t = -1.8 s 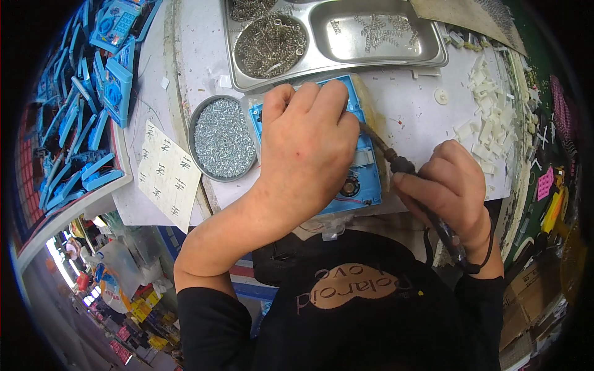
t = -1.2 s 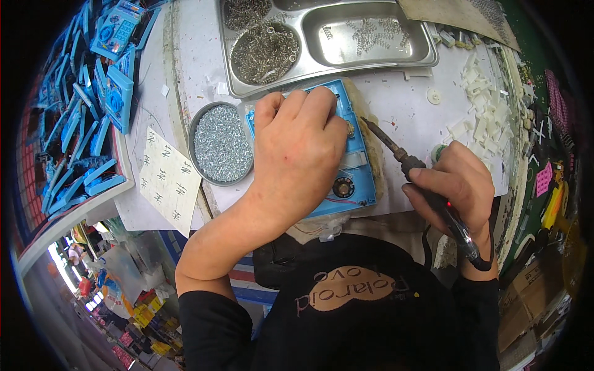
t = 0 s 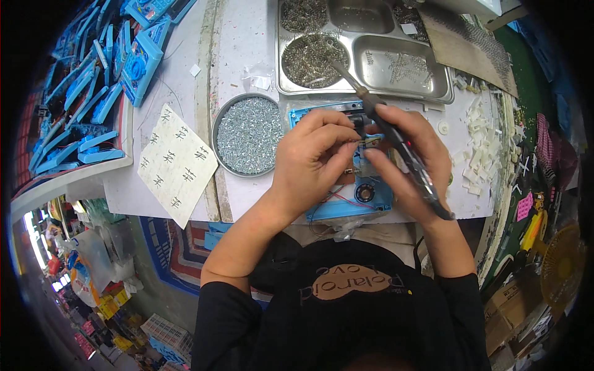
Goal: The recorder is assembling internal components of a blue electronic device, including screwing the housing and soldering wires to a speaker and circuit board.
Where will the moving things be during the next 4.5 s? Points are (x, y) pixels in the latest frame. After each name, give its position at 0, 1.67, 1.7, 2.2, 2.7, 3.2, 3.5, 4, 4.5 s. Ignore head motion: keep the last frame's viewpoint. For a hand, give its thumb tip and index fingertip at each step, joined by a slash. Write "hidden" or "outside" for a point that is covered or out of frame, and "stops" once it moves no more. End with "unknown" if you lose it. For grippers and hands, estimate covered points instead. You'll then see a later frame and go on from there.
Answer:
black soldering iron: (394, 139) (426, 167) (426, 169) (406, 177) (405, 175) (414, 176) (414, 175) (407, 170) (404, 167)
thin red wire: (358, 141) (348, 134) (348, 134) (344, 134) stops
left hand: (349, 142)/(353, 134) (342, 143)/(336, 143) (341, 142)/(335, 142) (337, 142)/(331, 142) stops
right hand: (372, 152)/(378, 110) (411, 175)/(428, 154) (412, 178)/(428, 159) (397, 182)/(407, 168) (395, 180)/(407, 165) (404, 182)/(417, 167) (404, 181)/(416, 165) (399, 176)/(408, 160) (397, 172)/(404, 156)

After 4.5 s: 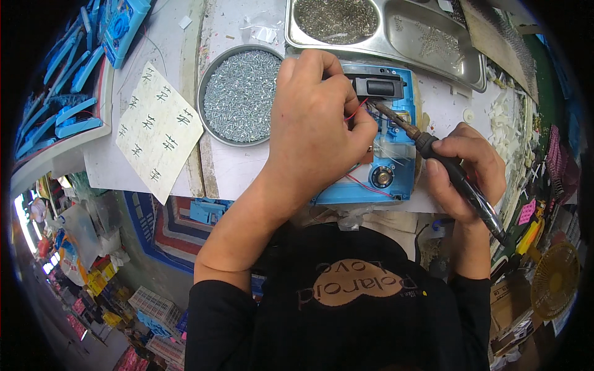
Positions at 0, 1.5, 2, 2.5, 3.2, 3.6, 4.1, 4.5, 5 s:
black soldering iron: (436, 154) (444, 161) (438, 158) (435, 154) (444, 161) (455, 168) (454, 167) (454, 166) (485, 180)
right hand: (427, 158)/(439, 141) (433, 170)/(448, 151) (428, 164)/(442, 145) (423, 160)/(437, 140) (432, 170)/(449, 150) (445, 178)/(460, 158) (444, 176)/(460, 155) (443, 175)/(460, 155) (483, 197)/(500, 178)

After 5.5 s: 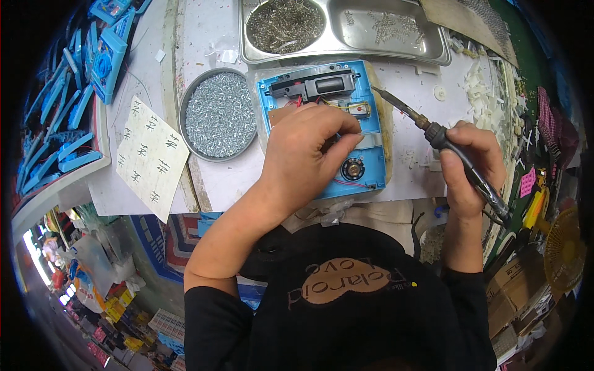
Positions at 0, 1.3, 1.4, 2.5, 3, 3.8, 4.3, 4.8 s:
black soldering iron: (444, 143) (421, 188) (421, 190) (428, 191) (423, 187) (547, 206) hidden hidden
left hand: (354, 138)/(353, 131) (336, 157)/(344, 149) (337, 157)/(343, 150) (336, 164)/(348, 156) (337, 164)/(348, 157) (311, 172)/(333, 157) (310, 170)/(329, 154) (325, 177)/(340, 153)
right hand: (438, 157)/(452, 133) (414, 192)/(420, 181) (412, 195)/(418, 184) (419, 198)/(427, 183) (415, 193)/(422, 179) (544, 185)/(545, 178) (558, 169)/(557, 165) (490, 106)/(490, 93)

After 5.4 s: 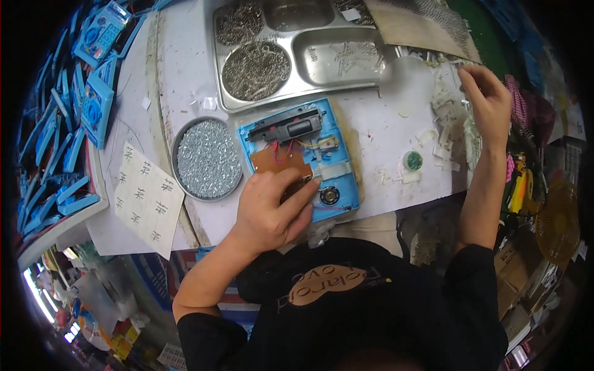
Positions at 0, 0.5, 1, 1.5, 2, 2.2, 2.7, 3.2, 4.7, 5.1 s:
small white plastic switch piece: hidden (466, 100) (467, 99) (324, 142) (319, 149) (324, 147) (325, 145) (329, 144) (329, 144) hidden
left hand: (302, 205)/(318, 182) (296, 200)/(313, 181) (296, 200)/(312, 182) (296, 183)/(307, 168) (311, 157)/(313, 137) (313, 158)/(314, 140) (311, 155)/(310, 139) (305, 140)/(305, 129) (285, 129)/(281, 105) (284, 158)/(300, 144)
right hand: (464, 71)/(461, 67) (470, 93)/(470, 89) (468, 108)/(467, 104) (329, 141)/(344, 134) (330, 138)/(346, 133) (335, 135)/(346, 132) (333, 138)/(342, 137) (373, 92)/(375, 88) unknown

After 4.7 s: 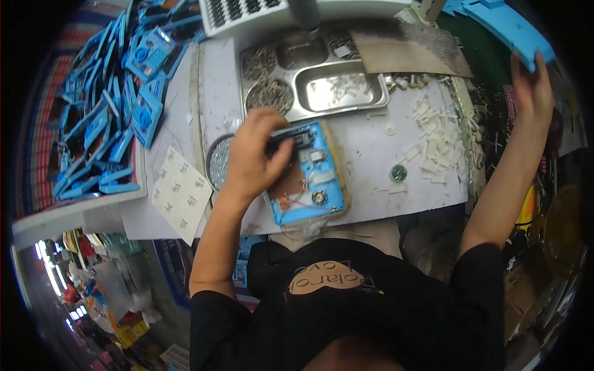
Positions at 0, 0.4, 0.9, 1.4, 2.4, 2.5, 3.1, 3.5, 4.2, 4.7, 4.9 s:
blue plastic back cover: (509, 28) (287, 129) (297, 172) stops
left hand: (286, 145)/(282, 127) (274, 160)/(290, 153) (285, 190)/(264, 157) (285, 197)/(263, 171) (242, 168)/(238, 171) (255, 162)/(250, 165) (264, 155)/(255, 157) (271, 164)/(263, 164) (230, 166)/(225, 168) (289, 195)/(282, 192) (301, 195)/(298, 190)
right hand: (540, 65)/(535, 54) (359, 157)/(361, 123) (343, 193)/(341, 156) (344, 195)/(329, 164) (237, 141)/(237, 133) (253, 113)/(255, 101) (314, 121)/(325, 115) (289, 116)/(296, 107) (235, 130)/(237, 122) (330, 166)/(327, 159) (329, 167)/(323, 160)

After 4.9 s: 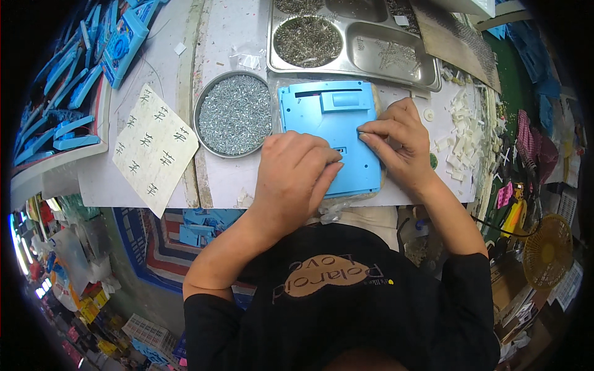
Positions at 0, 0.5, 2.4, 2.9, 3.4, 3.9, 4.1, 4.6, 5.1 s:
dark electric screwdriver: hidden hidden hidden (493, 119) (510, 141) (503, 154) (492, 147) (499, 144) (486, 128)
left hand: (332, 166)/(333, 160) (346, 167)/(351, 160) (296, 164)/(296, 158) (316, 139)/(315, 136) (361, 144)/(359, 138) (281, 103)/(277, 95) (289, 99)/(290, 91) (272, 96)/(270, 93) (290, 121)/(289, 113)

